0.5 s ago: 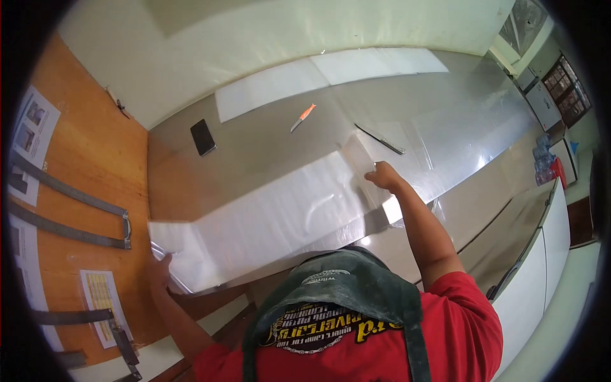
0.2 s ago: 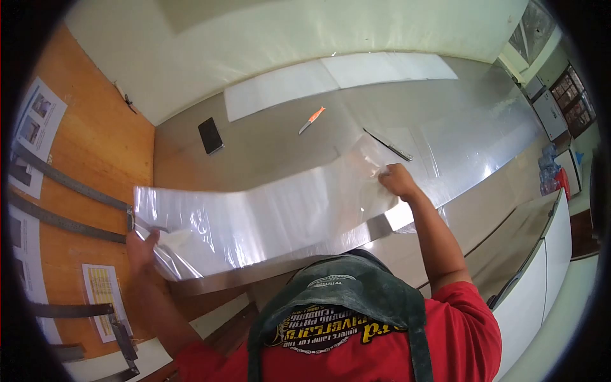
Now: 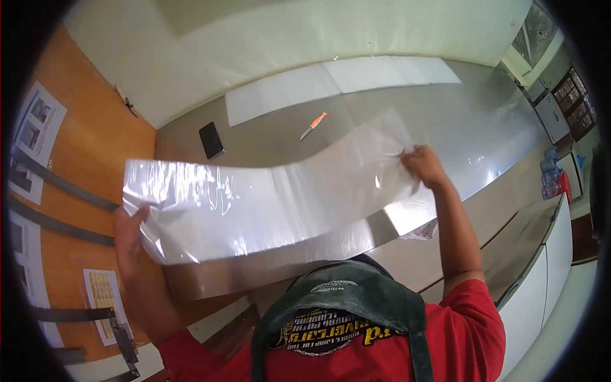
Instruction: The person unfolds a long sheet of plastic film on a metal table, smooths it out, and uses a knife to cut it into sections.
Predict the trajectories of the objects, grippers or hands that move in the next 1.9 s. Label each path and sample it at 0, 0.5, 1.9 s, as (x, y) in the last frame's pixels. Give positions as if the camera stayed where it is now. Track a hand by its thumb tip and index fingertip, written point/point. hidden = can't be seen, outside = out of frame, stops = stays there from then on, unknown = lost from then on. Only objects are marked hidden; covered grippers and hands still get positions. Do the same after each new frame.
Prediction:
long folded translucent plastic sheet: (272, 204) (287, 63) (334, 73)
left hand: (146, 208)/(144, 197) (170, 70)/(168, 70) (242, 170)/(229, 162)
right hand: (403, 158)/(405, 161) (387, 46)/(388, 49) (407, 163)/(407, 156)

